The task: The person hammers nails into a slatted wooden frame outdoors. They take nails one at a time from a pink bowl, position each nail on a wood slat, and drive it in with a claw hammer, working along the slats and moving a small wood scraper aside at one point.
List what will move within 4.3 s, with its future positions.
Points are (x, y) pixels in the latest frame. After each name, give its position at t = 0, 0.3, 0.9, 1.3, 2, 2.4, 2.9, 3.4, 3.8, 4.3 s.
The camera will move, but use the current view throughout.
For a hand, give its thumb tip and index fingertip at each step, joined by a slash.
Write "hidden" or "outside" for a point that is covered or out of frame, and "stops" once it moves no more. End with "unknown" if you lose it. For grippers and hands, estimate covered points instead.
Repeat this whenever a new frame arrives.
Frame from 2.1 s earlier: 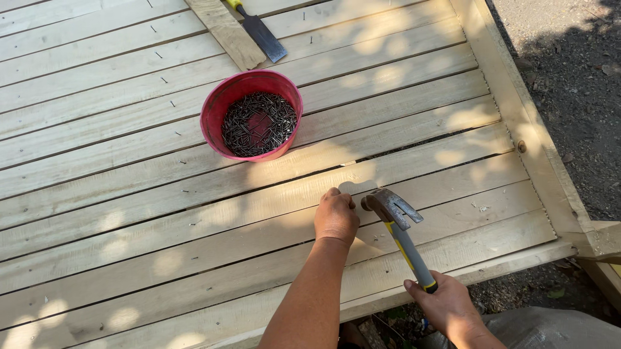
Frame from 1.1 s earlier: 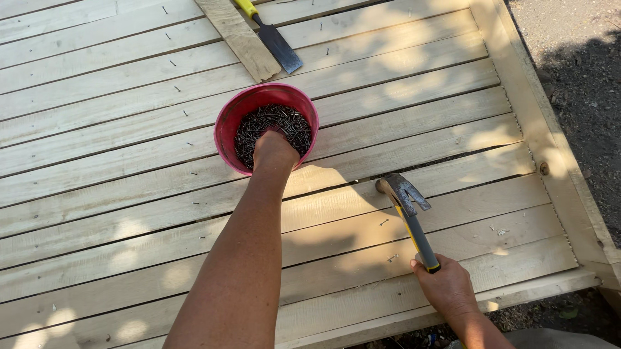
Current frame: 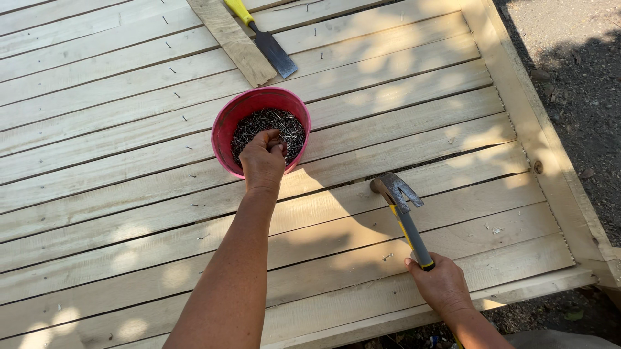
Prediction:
claw hammer with grey and yellow handle: (407, 224) (412, 226) (412, 228) (412, 229) (413, 228) (401, 232) (406, 225) (408, 226) (406, 230) (403, 193)
small steel nail: (281, 142) (338, 158) (362, 191) (365, 194) stops
left hand: (280, 141)/(283, 131) (338, 159)/(337, 155) (358, 191)/(356, 188) (361, 192)/(360, 189) (362, 195)/(362, 192) (360, 196)/(360, 192) (336, 204)/(340, 199) (336, 202)/(341, 198) (338, 202)/(342, 199) (306, 152)/(306, 151)
right hand: (407, 259)/(416, 266) (413, 266)/(425, 275) (414, 268)/(423, 276) (415, 270)/(425, 277) (411, 268)/(421, 277) (404, 271)/(414, 277) (404, 262)/(412, 265) (407, 263)/(416, 267) (404, 267)/(415, 270) (403, 232)/(417, 238)

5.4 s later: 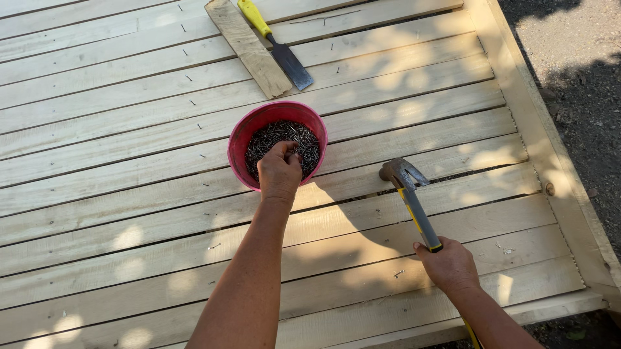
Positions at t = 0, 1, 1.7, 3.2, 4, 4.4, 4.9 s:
small steel nail: (294, 151) (299, 158) (291, 156) (366, 179) stops
left hand: (294, 153)/(296, 145) (300, 161)/(303, 160) (290, 155)/(288, 151) (364, 182)/(364, 179) (364, 185)/(366, 182) (365, 184)/(365, 183) (346, 199)/(352, 190)

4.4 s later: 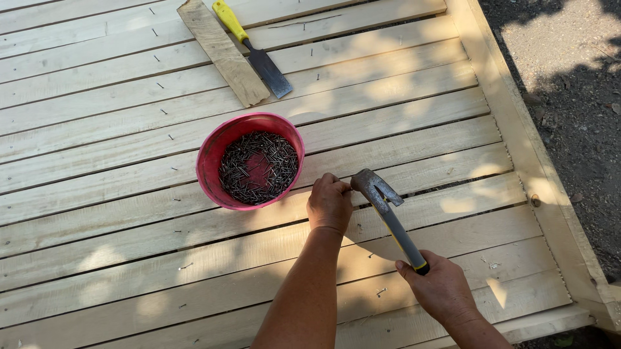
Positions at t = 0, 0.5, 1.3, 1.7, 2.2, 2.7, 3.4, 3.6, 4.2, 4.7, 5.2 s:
claw hammer with grey and yellow handle: (393, 222) (395, 214) (392, 210) (391, 213) (393, 191) (393, 195) (393, 194) (393, 195) (393, 194) (392, 199) (391, 199)
small steel nail: hidden hidden hidden hidden hidden (290, 160) (285, 155) (273, 151) (338, 136) (336, 164) (339, 167)
left hand: (350, 192)/(351, 191) (331, 208)/(338, 198) (335, 209)/(341, 204) (337, 205)/(341, 200) (292, 166)/(285, 143) (293, 158)/(291, 158) (282, 156)/(288, 153) (274, 153)/(277, 150) (338, 136)/(340, 133) (340, 161)/(337, 161) (341, 166)/(340, 166)
right hand: (398, 264)/(409, 269) (399, 255)/(412, 261) (393, 253)/(405, 261) (391, 258)/(403, 263) (395, 230)/(406, 236) (393, 233)/(404, 238) (393, 233)/(405, 234) (393, 233)/(405, 235) (396, 233)/(408, 236) (394, 236)/(403, 241) (392, 236)/(403, 242)

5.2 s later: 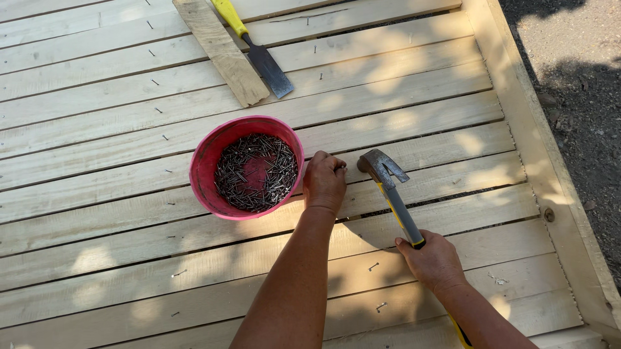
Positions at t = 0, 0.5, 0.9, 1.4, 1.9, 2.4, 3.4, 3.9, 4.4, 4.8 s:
claw hammer with grey and yellow handle: (396, 202) (393, 198) (386, 196) (378, 193) (392, 189) (386, 200) (395, 184) (395, 184) (396, 187) (398, 197)
pink bowl of nails: (246, 167) (246, 167) (246, 167) (246, 167) (246, 167) (246, 167) (246, 167) (250, 169) (253, 171) (247, 129)
left hand: (345, 167)/(344, 166) (345, 169)/(343, 166) (339, 168)/(338, 164) (331, 178)/(332, 175) (332, 178)/(333, 175) (332, 181)/(335, 178) (340, 192)/(337, 181) (306, 183)/(293, 161) (307, 185)/(305, 181) (294, 153)/(297, 150)
right hand: (396, 240)/(407, 246) (391, 238)/(400, 243) (387, 235)/(399, 240) (378, 234)/(390, 238) (390, 229)/(399, 237) (380, 237)/(392, 243) (393, 221)/(404, 226) (396, 221)/(408, 224) (397, 223)/(407, 228) (398, 232)/(408, 236)

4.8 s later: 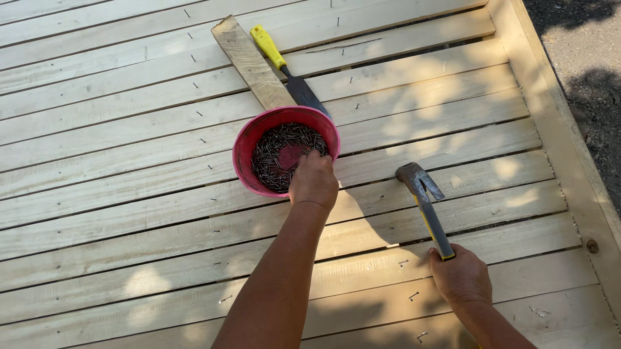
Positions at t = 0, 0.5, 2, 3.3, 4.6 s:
claw hammer with grey and yellow handle: (429, 213) (416, 196) (412, 196) (412, 216) (412, 214)
pink bowl of nails: (286, 151) (278, 135) (267, 133) stops
small steel nail: hidden hidden (345, 132) (362, 176) (367, 176)
left hand: (327, 171)/(329, 167) (335, 144)/(323, 149) (346, 136)/(344, 134) (362, 174)/(358, 174) (370, 178)/(368, 176)
right hand: (430, 248)/(439, 252) (417, 226)/(423, 239) (411, 229)/(420, 239) (415, 252)/(423, 262) (409, 250)/(414, 260)

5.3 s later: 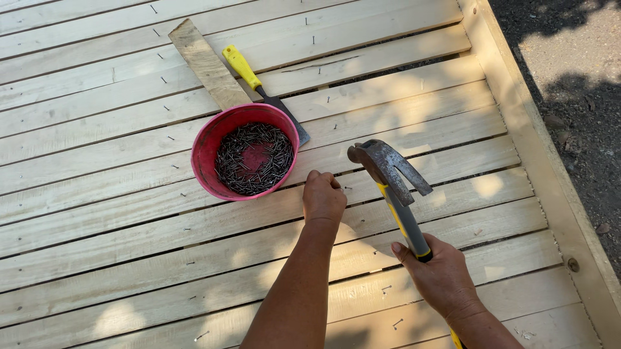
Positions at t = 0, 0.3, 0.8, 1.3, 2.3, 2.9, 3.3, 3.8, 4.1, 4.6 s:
claw hammer with grey and yellow handle: (403, 211) (401, 216) (402, 215) (399, 214) (400, 217) (400, 217) (400, 216) (401, 218) (400, 218) (390, 223)
left hand: (337, 190)/(336, 189) (344, 195)/(343, 183) (342, 184)/(342, 178) (339, 185)/(342, 178) (351, 186)/(350, 186) (347, 185)/(347, 185) (350, 186)/(348, 185) (356, 188)/(355, 187) (354, 189)/(353, 188) (351, 189)/(350, 187)
right hand: (394, 246)/(401, 254) (395, 251)/(405, 258) (400, 251)/(410, 259) (401, 249)/(410, 261) (401, 253)/(411, 261) (400, 254)/(411, 262) (401, 254)/(412, 263) (402, 254)/(412, 264) (398, 255)/(408, 262) (391, 262)/(400, 270)

